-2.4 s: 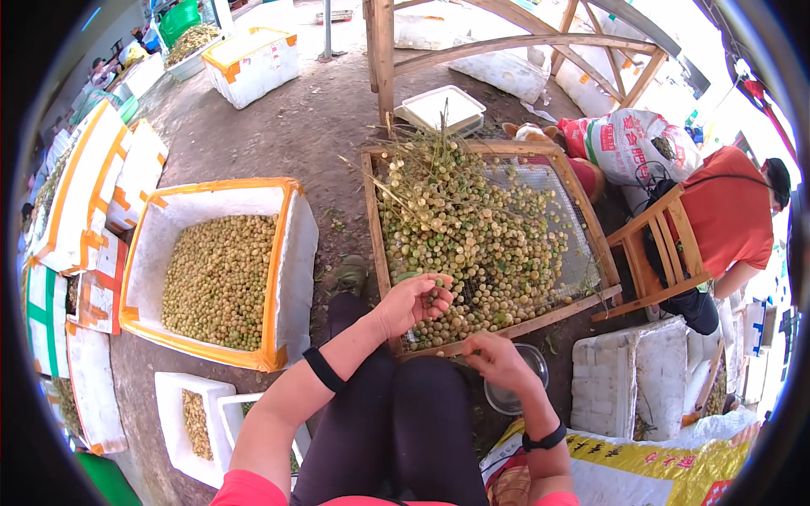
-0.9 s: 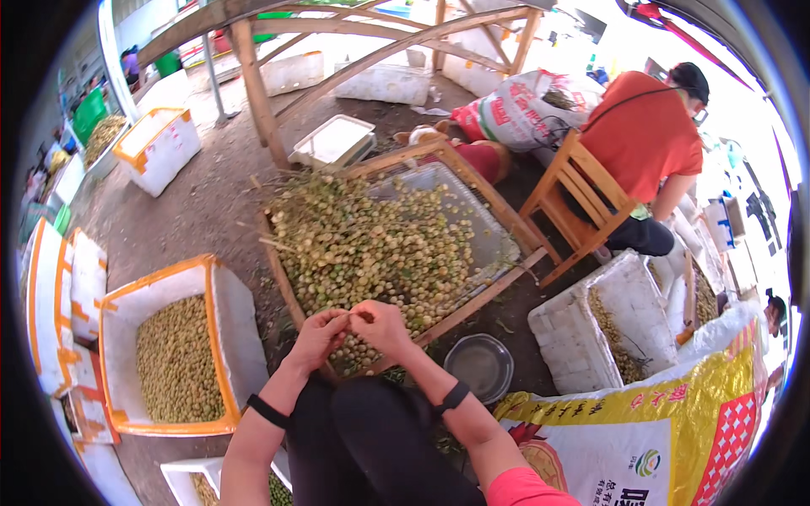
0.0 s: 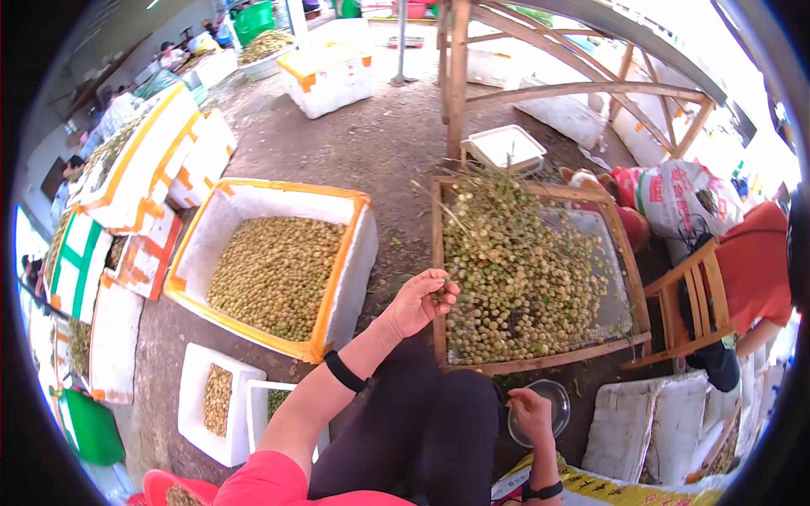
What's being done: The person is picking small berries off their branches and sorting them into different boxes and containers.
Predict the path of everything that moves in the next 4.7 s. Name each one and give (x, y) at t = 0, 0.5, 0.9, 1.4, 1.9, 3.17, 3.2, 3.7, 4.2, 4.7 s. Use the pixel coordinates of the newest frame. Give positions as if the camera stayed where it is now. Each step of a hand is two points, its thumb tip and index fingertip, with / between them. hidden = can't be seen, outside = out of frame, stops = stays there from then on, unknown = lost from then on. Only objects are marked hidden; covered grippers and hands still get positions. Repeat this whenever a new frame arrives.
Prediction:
handful of green berries: (437, 297) (290, 335) (247, 382) hidden hidden hidden hidden hidden hidden hidden
left hand: (439, 281)/(442, 279) (279, 331)/(286, 316) (239, 372)/(244, 360) (271, 378)/(271, 367) (463, 322)/(467, 315) (482, 316)/(483, 301) (483, 317)/(485, 302) (492, 330)/(495, 318) (493, 316)/(498, 320) (492, 313)/(493, 324)
right hand: (514, 399)/(511, 394) (517, 409)/(514, 409) (521, 415)/(518, 409) (543, 379)/(539, 371) (529, 332)/(533, 331) (518, 332)/(514, 318) (516, 332)/(514, 318) (495, 336)/(494, 335) (505, 327)/(512, 317) (526, 307)/(526, 310)

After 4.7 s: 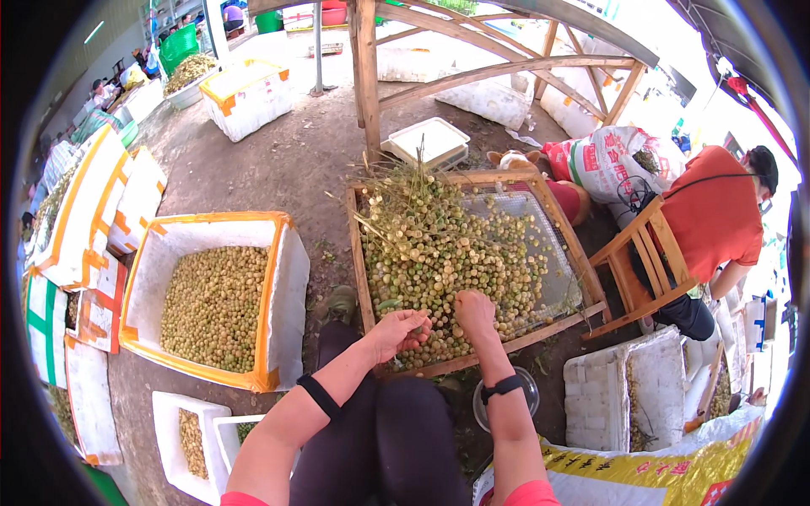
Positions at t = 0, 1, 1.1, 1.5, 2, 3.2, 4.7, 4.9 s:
left hand: (422, 313)/(426, 323) (417, 318)/(418, 321) (416, 316)/(418, 317) (412, 311)/(422, 307) (409, 316)/(415, 310) (412, 317)/(420, 311) (399, 300)/(418, 312) (408, 311)/(420, 314)
right hand: (459, 300)/(461, 303) (473, 298)/(472, 292) (475, 298)/(474, 292) (477, 295)/(475, 294) (412, 324)/(409, 319) (464, 304)/(467, 301) (416, 321)/(411, 315) (476, 290)/(475, 285)

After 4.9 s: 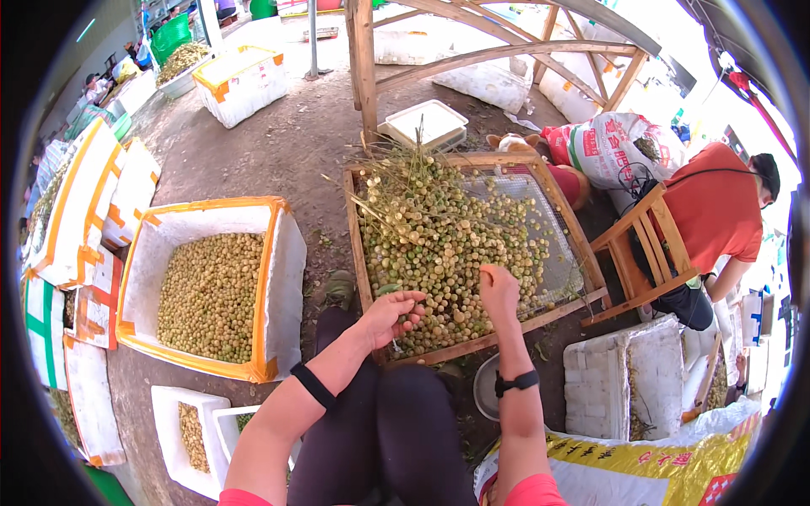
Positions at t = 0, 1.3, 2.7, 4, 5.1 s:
right hand: (479, 274)/(478, 270) (427, 316)/(430, 313) (418, 311)/(422, 311) (462, 286)/(461, 281) (448, 296)/(450, 296)

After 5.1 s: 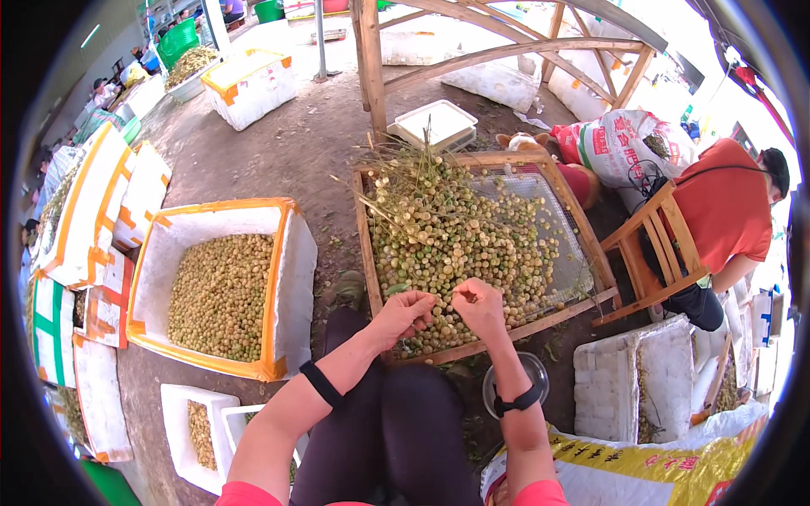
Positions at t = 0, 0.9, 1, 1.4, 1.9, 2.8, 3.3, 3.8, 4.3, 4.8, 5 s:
handful of green berries: (419, 321) (413, 314) (418, 319) (420, 321) (421, 325) (258, 361) hidden hidden hidden hidden hidden
left hand: (432, 296)/(436, 304) (423, 292)/(428, 292) (426, 296)/(432, 296) (432, 300)/(435, 303) (431, 296)/(435, 313) (243, 344)/(260, 337) (277, 380)/(280, 368) (436, 337)/(446, 327) (297, 347)/(305, 336) (376, 310)/(394, 311) (400, 299)/(419, 312)
right hand: (461, 296)/(463, 295) (476, 285)/(476, 285) (475, 286)/(478, 285) (445, 306)/(446, 300) (442, 305)/(443, 303) (477, 288)/(479, 290) (466, 292)/(465, 291) (462, 327)/(462, 328) (480, 341)/(487, 342) (474, 315)/(477, 309) (418, 327)/(424, 313)

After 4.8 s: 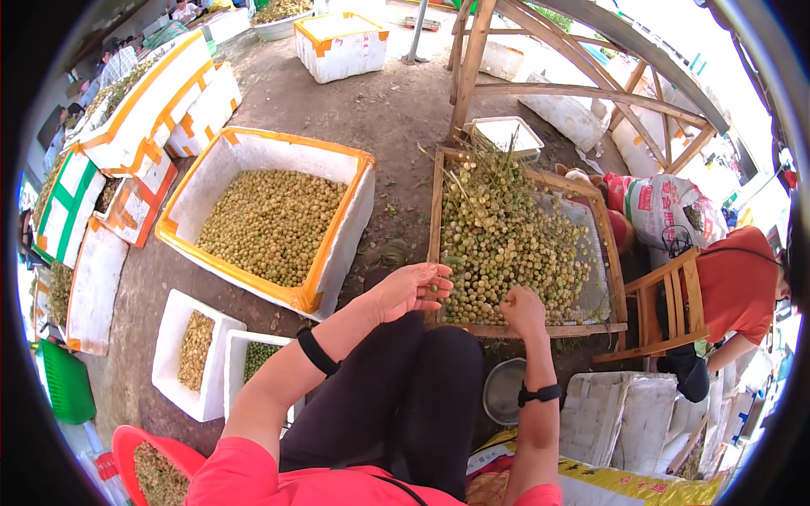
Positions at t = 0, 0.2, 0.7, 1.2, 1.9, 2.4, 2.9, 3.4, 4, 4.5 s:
handful of green berries: hidden hidden (433, 276) hidden hidden (459, 292) (455, 291) (461, 291) (460, 287) (449, 294)
left hand: (434, 267)/(447, 274) (454, 266)/(464, 284) (431, 247)/(445, 258) (442, 270)/(439, 269) (452, 291)/(453, 289) (473, 282)/(477, 285) (469, 281)/(470, 279) (470, 300)/(476, 286) (459, 266)/(474, 276) (453, 260)/(469, 281)
right hand: (505, 303)/(508, 300) (463, 294)/(470, 284) (447, 310)/(453, 309) (450, 300)/(453, 299) (481, 294)/(482, 289) (483, 285)/(484, 278) (484, 314)/(480, 311) (473, 298)/(471, 298) (492, 312)/(486, 306) (483, 313)/(480, 307)

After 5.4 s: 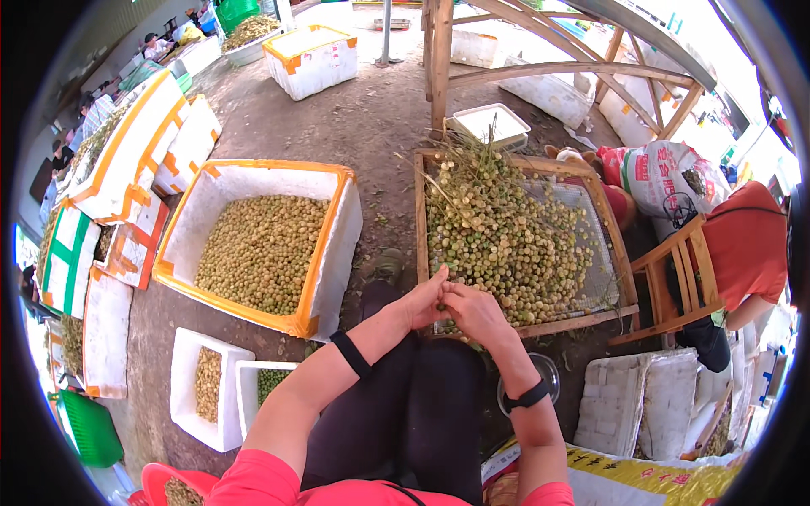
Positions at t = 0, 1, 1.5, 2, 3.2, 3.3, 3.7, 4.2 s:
left hand: (444, 268)/(463, 290) (447, 321)/(446, 318) (450, 316)/(444, 312) (441, 291)/(442, 289) (448, 281)/(446, 290) (452, 288)/(449, 297) (452, 298)/(451, 304) (461, 288)/(463, 294)
right hand: (452, 307)/(446, 302) (502, 365)/(496, 364) (509, 300)/(504, 297) (469, 287)/(466, 283) (460, 307)/(465, 302) (461, 303)/(465, 298) (458, 303)/(464, 301) (520, 299)/(520, 298)

